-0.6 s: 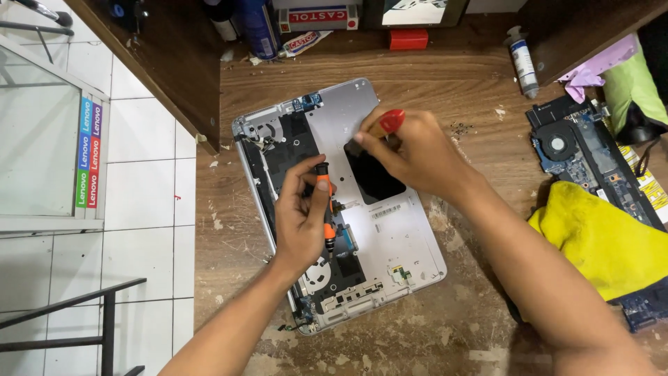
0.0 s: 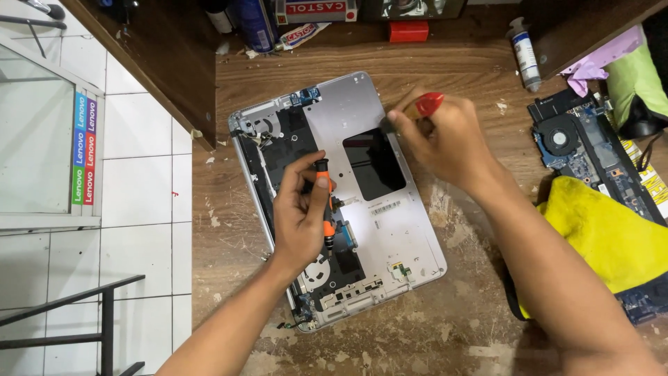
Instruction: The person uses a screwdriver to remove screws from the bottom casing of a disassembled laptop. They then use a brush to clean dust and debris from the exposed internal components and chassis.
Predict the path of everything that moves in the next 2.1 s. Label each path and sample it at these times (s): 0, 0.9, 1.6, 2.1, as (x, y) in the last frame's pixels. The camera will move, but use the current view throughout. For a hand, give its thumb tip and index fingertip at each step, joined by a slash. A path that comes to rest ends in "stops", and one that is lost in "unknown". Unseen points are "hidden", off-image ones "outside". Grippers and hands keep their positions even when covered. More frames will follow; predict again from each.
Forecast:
small wooden brush with red-tipped handle: (413, 113) (407, 120) (376, 160) (405, 147)
right hand: (387, 120)/(404, 134) (383, 125)/(389, 124) (363, 170)/(365, 181) (392, 158)/(398, 168)

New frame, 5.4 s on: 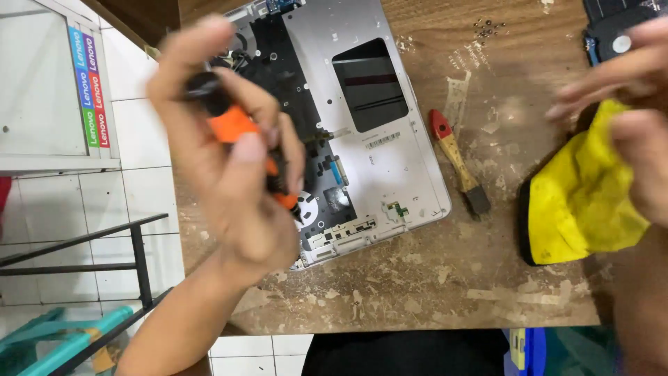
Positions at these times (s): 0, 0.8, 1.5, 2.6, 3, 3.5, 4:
orange and black screwdriver: (246, 141) (378, 180) (498, 128) (566, 88) (555, 86) stops
left hand: (254, 138)/(240, 95) (378, 140)/(380, 125) (397, 177)/(396, 138) (340, 140)/(361, 118) (338, 130)/(333, 113) (323, 137)/(309, 145) (313, 140)/(309, 151)
right hand: (548, 122)/(565, 59) (450, 193)/(452, 185) (482, 165)/(481, 160) (538, 85)/(554, 78) stops

